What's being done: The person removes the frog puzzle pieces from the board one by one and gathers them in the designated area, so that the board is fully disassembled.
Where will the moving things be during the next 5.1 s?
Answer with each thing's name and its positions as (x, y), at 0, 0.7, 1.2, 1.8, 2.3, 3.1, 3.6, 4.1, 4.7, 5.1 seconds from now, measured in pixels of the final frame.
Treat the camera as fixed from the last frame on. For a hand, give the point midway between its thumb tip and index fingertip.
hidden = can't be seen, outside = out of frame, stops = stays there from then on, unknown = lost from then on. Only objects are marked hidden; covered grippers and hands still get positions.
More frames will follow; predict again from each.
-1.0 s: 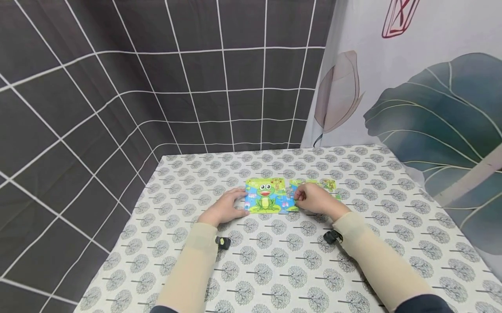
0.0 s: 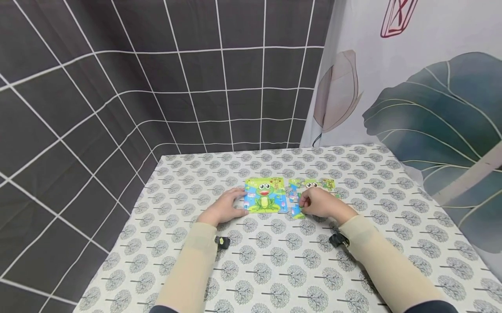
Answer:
right hand: (306, 211) (306, 212) (305, 211) (289, 200) (276, 199) (268, 205) stops

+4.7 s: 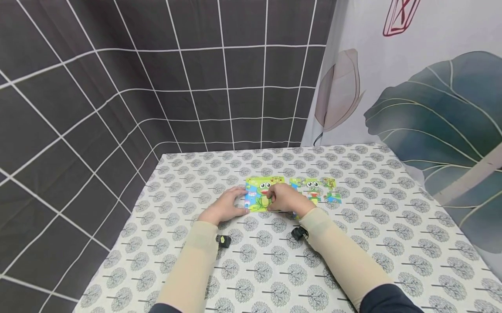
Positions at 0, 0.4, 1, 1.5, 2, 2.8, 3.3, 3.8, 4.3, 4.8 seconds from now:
frog belly puzzle piece: (264, 203) (264, 204) (265, 204) (265, 203) (266, 201) (267, 200) (281, 197) (297, 198) (313, 204) (318, 208)
right hand: (270, 205) (270, 206) (271, 205) (275, 203) (276, 203) (277, 199) (292, 197) (309, 199) (324, 205) (331, 210)

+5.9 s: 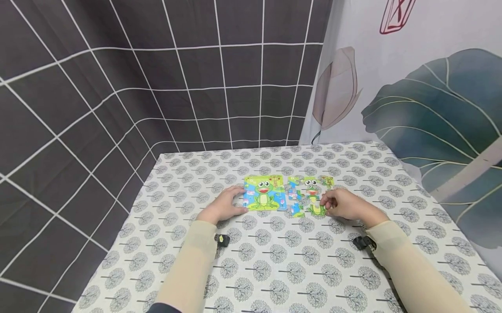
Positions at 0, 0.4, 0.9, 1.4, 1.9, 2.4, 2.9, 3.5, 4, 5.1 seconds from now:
right hand: (328, 211) (328, 210) (307, 198) (287, 197) (278, 200) (278, 200) (278, 201) (278, 201) (281, 199) (282, 193)

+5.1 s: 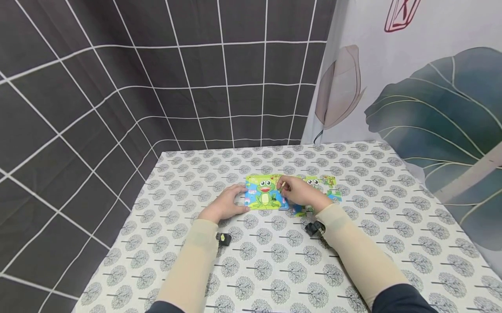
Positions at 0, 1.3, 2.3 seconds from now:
blue and green corner puzzle piece: (279, 200) (312, 201) (345, 212)
right hand: (284, 192) (318, 194) (352, 206)

